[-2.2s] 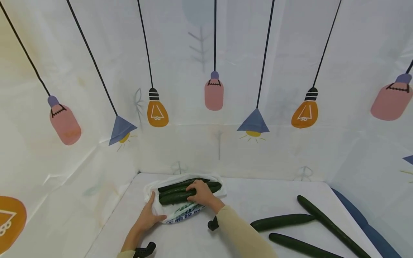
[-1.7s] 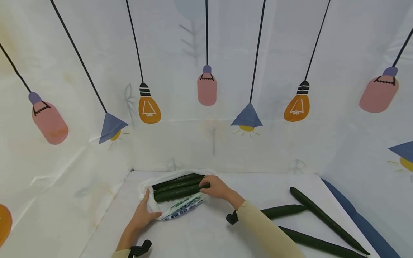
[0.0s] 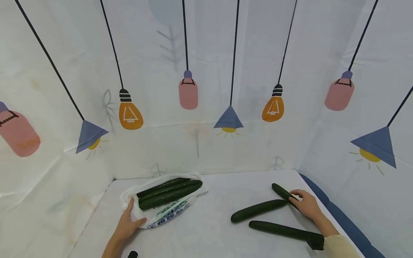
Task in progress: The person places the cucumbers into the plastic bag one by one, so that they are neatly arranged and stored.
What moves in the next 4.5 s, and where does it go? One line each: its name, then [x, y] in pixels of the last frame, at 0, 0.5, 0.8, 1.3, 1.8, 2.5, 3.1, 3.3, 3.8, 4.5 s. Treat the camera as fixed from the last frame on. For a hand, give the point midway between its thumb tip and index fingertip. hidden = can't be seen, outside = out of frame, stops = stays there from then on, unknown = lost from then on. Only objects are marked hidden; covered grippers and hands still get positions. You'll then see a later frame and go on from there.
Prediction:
long straight dark green cucumber: [301, 206] [302, 205] [302, 205] [302, 204] [299, 191] [266, 173] [231, 164] [219, 163] [195, 166] [175, 169]
left hand: [136, 211] [137, 211] [137, 211] [137, 211] [136, 211] [135, 203] [135, 198] stops
right hand: [293, 199] [296, 202] [297, 205] [299, 203] [294, 191] [263, 174] [228, 166] [216, 164] [192, 168] [170, 172]

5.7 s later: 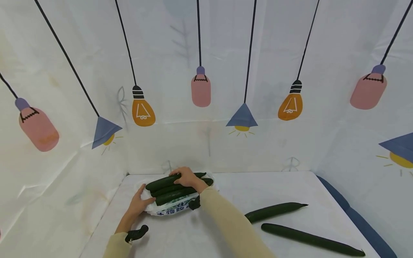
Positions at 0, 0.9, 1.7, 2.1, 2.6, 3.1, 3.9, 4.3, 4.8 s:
right hand: [170, 181] [170, 184] [172, 183] [176, 180] [187, 178] [204, 183] [238, 203] [258, 215] [291, 229]

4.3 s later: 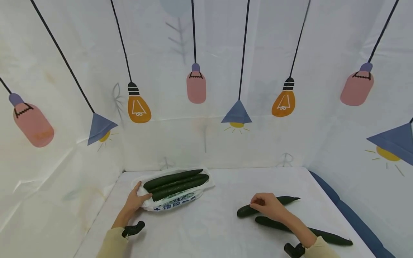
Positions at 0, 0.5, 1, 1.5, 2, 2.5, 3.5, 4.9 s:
long slender dark green cucumber: [303, 231] [303, 231] [303, 231] [303, 230] [302, 230] [289, 225] [255, 209] [200, 189]
right hand: [252, 209] [283, 221] [296, 232] [296, 234] [294, 232] [284, 227] [254, 212] [199, 192]

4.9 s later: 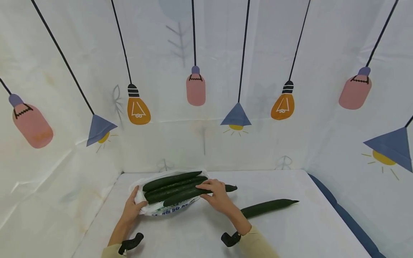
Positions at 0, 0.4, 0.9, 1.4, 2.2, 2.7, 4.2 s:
long slender dark green cucumber: [199, 191] [188, 187] [180, 187] [175, 183] stops
right hand: [198, 194] [187, 190] [179, 186] [172, 183] [169, 184] stops

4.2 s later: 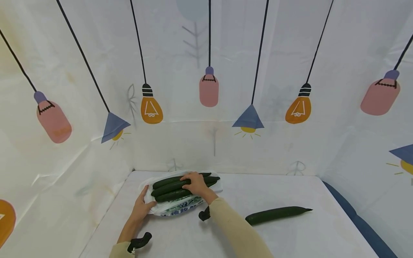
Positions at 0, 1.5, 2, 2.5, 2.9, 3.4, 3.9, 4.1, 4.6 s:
right hand: [180, 186] [184, 185] [191, 187] [209, 191] [234, 193] [267, 199] [280, 212] [279, 217] [273, 221]

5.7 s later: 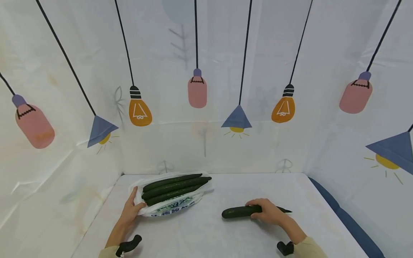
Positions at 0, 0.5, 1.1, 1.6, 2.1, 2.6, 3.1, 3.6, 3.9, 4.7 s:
curved cucumber with pointed tip: [256, 210] [248, 205] [236, 200] [223, 194] [209, 186] [195, 181] [185, 179] [179, 179] [177, 179] [174, 178]
right hand: [249, 214] [242, 209] [230, 204] [217, 198] [203, 190] [189, 186] [177, 182] [171, 183] [169, 183] [167, 183]

